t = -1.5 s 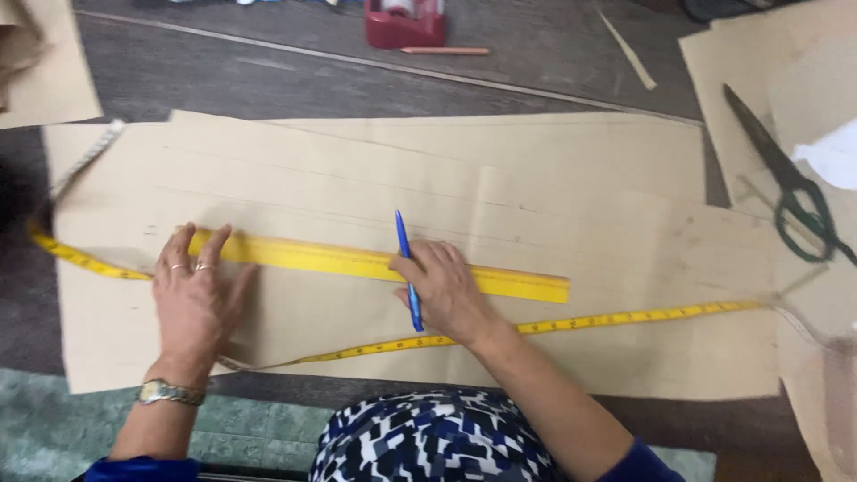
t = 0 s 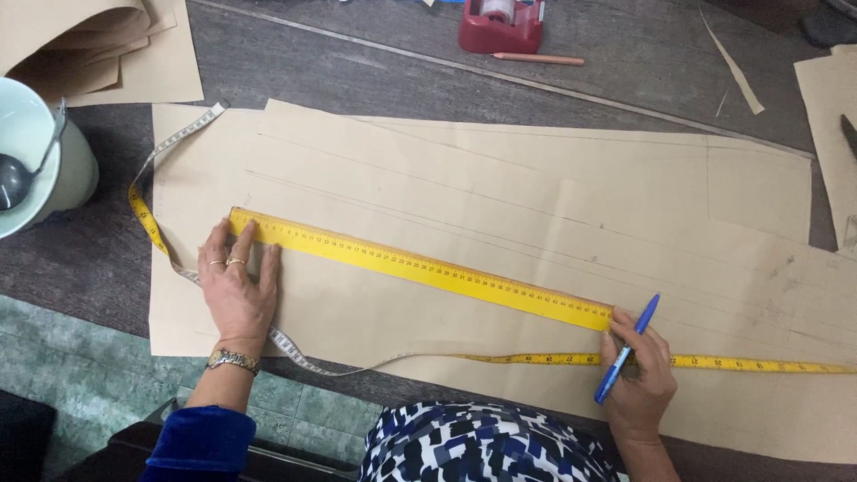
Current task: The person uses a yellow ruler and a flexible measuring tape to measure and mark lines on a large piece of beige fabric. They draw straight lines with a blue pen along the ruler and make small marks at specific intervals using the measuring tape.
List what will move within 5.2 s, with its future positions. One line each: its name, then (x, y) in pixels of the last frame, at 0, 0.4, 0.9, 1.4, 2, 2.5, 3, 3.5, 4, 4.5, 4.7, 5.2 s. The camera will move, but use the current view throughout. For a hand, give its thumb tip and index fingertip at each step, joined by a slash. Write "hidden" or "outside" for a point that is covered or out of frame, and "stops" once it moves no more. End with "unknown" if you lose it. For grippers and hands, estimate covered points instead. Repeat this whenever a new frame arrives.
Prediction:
yellow ruler: (420, 269) (413, 268) (402, 262) (403, 262) (402, 262) (415, 266) (405, 263) (406, 266) (392, 264) (385, 261) (447, 280) (605, 322)
blue pen: (627, 348) (626, 350) (629, 346) (629, 346) (628, 346) (478, 244) (265, 202) (343, 225) (664, 313) (743, 368) (782, 383) outside
yellow and white measuring tape: (408, 355) (408, 355) (408, 355) (408, 355) (408, 355) (408, 355) (408, 355) (408, 355) (408, 355) (447, 357) (459, 359) (530, 364)
left hand: (273, 246)/(252, 224) (272, 245)/(252, 226) (274, 242)/(254, 224) (274, 242)/(252, 223) (274, 243)/(251, 224) (305, 246)/(258, 224) (354, 262)/(257, 223) (358, 263)/(257, 226) (355, 261)/(247, 224) (342, 264)/(246, 221) (374, 305)/(312, 243) (507, 337)/(500, 280)
right hand: (601, 337)/(612, 325) (604, 334)/(611, 325) (603, 336)/(613, 323) (602, 334)/(615, 320) (600, 334)/(615, 320) (450, 237)/(440, 224) (246, 210)/(235, 201) (324, 234)/(315, 224) (640, 312)/(625, 304) (725, 367)/(718, 394) (753, 381)/(747, 411) outside

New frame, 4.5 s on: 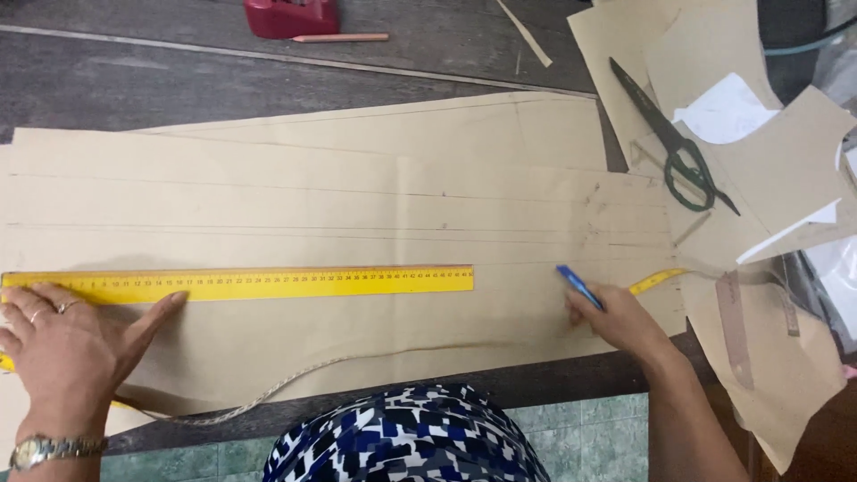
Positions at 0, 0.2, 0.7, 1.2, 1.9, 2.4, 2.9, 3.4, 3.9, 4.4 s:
yellow ruler: (238, 284) (313, 285) (467, 283) (484, 271) (501, 272) (509, 272) stops
blue pen: (581, 288) (612, 290) (674, 285) (671, 293) (689, 292) stops
yellow and white measuring tape: (319, 366) (328, 364) (368, 355) stops
left hand: (178, 302)/(27, 285) (232, 335)/(133, 288) (383, 324)/(361, 270) (351, 286)/(370, 265) (350, 295)/(381, 274) (362, 294)/(373, 280) (357, 291)/(372, 275) stops
right hand: (569, 292)/(569, 316) (593, 296)/(596, 322) (677, 267)/(664, 260) (650, 281)/(670, 271) (661, 273)/(685, 273) (655, 274)/(677, 276) stops

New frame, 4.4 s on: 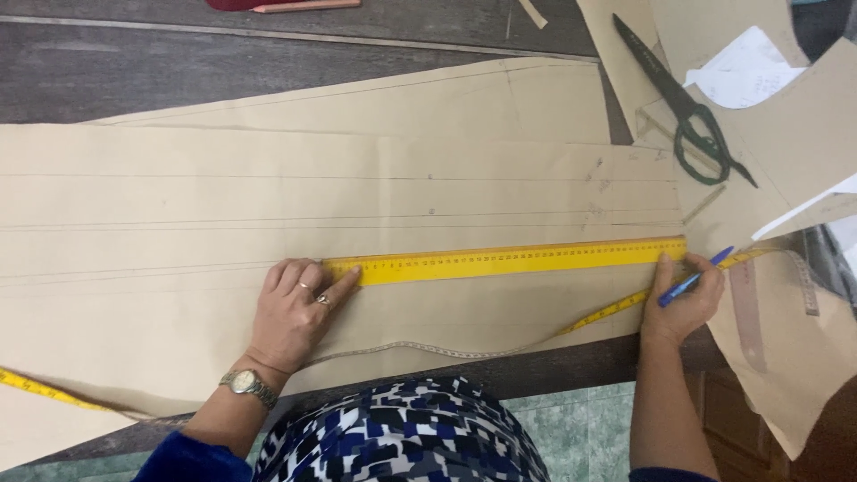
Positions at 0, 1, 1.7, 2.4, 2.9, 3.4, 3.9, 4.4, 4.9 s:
left hand: (338, 284)/(358, 268) (335, 281)/(359, 264) (334, 280)/(358, 264) (335, 283)/(357, 266) (336, 284)/(357, 266) (357, 304)/(354, 294) (396, 302)/(407, 263) (405, 316)/(403, 265) (369, 326)/(367, 284)

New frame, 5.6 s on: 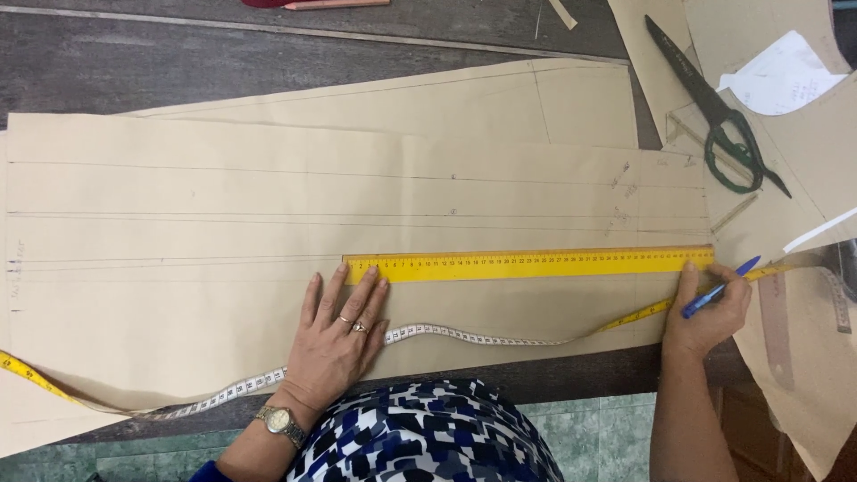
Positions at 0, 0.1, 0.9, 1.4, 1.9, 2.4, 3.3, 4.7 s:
yellow ruler: (528, 264) (528, 264) (509, 260) (506, 261) (509, 262) (524, 259) (526, 259) (507, 259)
blue pen: (720, 287) (721, 287) (721, 283) (721, 282) (722, 282) (517, 231) (490, 227) (783, 234)
left hand: (388, 324)/(387, 280) (390, 325)/(387, 280) (406, 322)/(392, 274) (464, 335)/(463, 259) (476, 333)/(475, 259) (452, 303)/(463, 260) (430, 291)/(403, 279) (460, 331)/(474, 261)
right hand: (693, 264)/(713, 271) (693, 263)/(713, 270) (693, 261)/(713, 266) (691, 260)/(713, 263) (691, 261)/(714, 264) (510, 227)/(482, 212) (461, 244)/(454, 237) (742, 231)/(738, 235)

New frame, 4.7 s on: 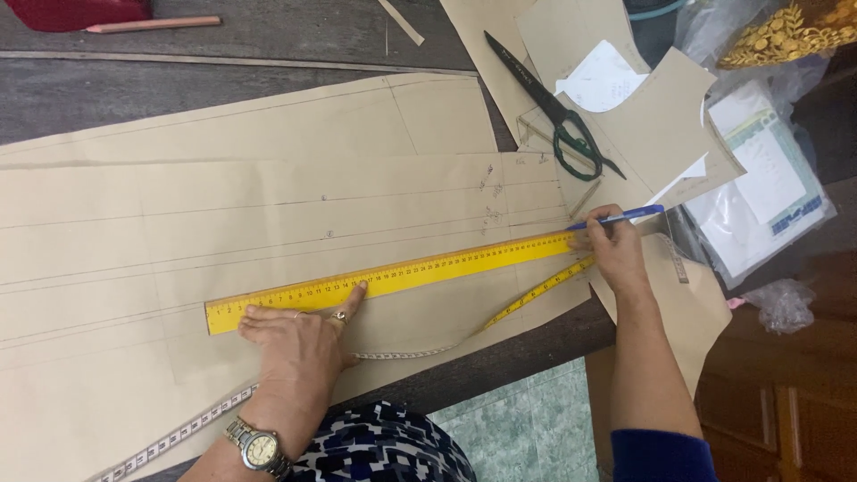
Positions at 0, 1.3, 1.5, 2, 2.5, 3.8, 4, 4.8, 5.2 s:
yellow ruler: (395, 277) (414, 280) (418, 289) (419, 295) (419, 295) (421, 295) (420, 296) (420, 293) (387, 299)
blue pen: (617, 218) (271, 265) (404, 241) (390, 287) (394, 286) (393, 284) (394, 284) (416, 288) (426, 316)
left hand: (358, 359)/(362, 284) (316, 333)/(286, 319) (302, 385)/(334, 337) (251, 357)/(262, 328) (248, 356)/(259, 329) (248, 356)/(259, 329) (248, 357)/(259, 327) (257, 352)/(252, 320) (204, 361)/(185, 333)
right hand: (589, 219)/(586, 224) (232, 283)/(224, 278) (367, 237)/(367, 230) (348, 279)/(349, 275) (355, 280)/(356, 280) (354, 279)/(356, 277) (354, 280)/(356, 279) (391, 272)/(379, 264) (395, 324)/(389, 289)

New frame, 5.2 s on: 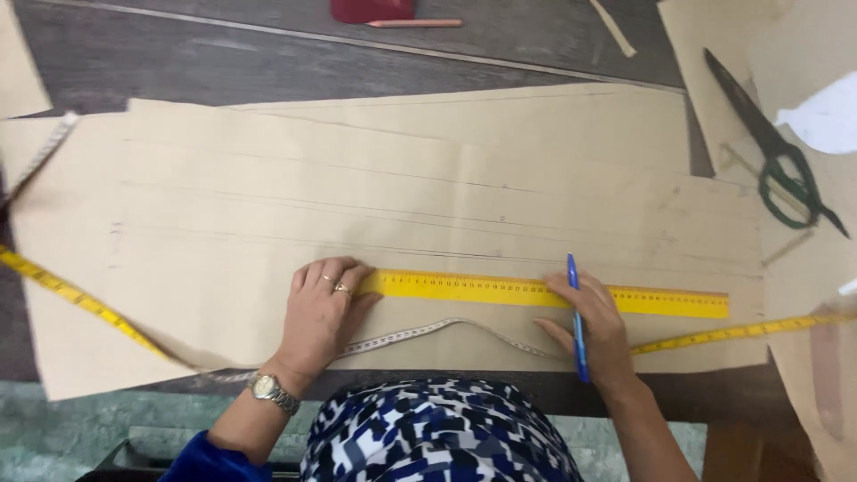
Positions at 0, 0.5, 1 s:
yellow ruler: (533, 293) (513, 202) (488, 162)
blue pen: (577, 319) (598, 312) (721, 367)
left hand: (377, 298)/(371, 270) (342, 220)/(335, 197) (332, 346)/(335, 328)
right hand: (540, 318)/(547, 283) (563, 309)/(573, 278) (712, 325)/(698, 316)

